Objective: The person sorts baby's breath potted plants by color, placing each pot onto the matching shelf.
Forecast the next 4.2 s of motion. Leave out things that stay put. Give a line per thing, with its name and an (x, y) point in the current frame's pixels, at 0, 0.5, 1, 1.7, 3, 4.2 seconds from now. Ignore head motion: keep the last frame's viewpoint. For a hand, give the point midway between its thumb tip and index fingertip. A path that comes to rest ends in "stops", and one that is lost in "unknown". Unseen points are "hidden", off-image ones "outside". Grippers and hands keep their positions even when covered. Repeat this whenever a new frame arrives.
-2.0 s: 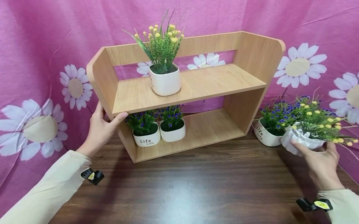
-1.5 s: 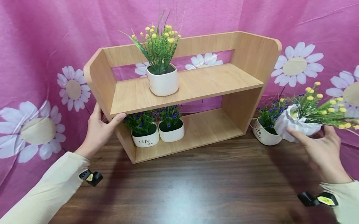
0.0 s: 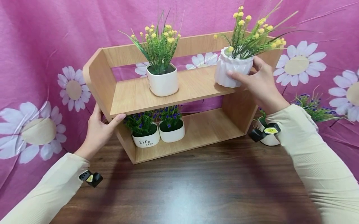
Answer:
yellow flowers in ribbed white pot: (237, 58) (218, 57) (213, 59) stops
right hand: (238, 65) (220, 60) (215, 64) (218, 63) (278, 89) (293, 140)

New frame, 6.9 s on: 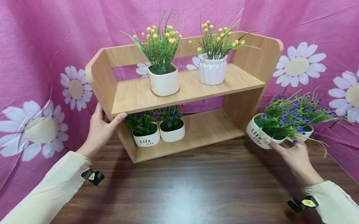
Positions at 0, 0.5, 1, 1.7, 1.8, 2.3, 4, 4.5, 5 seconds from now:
purple flowers in white Life pot: (270, 127) (243, 126) (215, 124) (206, 120) (205, 120) (199, 120) stops
right hand: (279, 133) (252, 132) (226, 128) (219, 125) (218, 124) (213, 122) (234, 129) (277, 134) unknown

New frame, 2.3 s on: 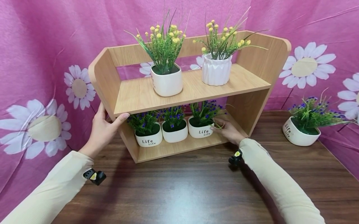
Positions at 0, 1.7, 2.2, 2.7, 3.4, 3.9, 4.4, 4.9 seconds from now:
purple flowers in white Life pot: (304, 126) (304, 126) (304, 126) (304, 126) (305, 126) (304, 126) (304, 126) (296, 126)
right hand: (216, 123) (238, 131) (282, 137) unknown

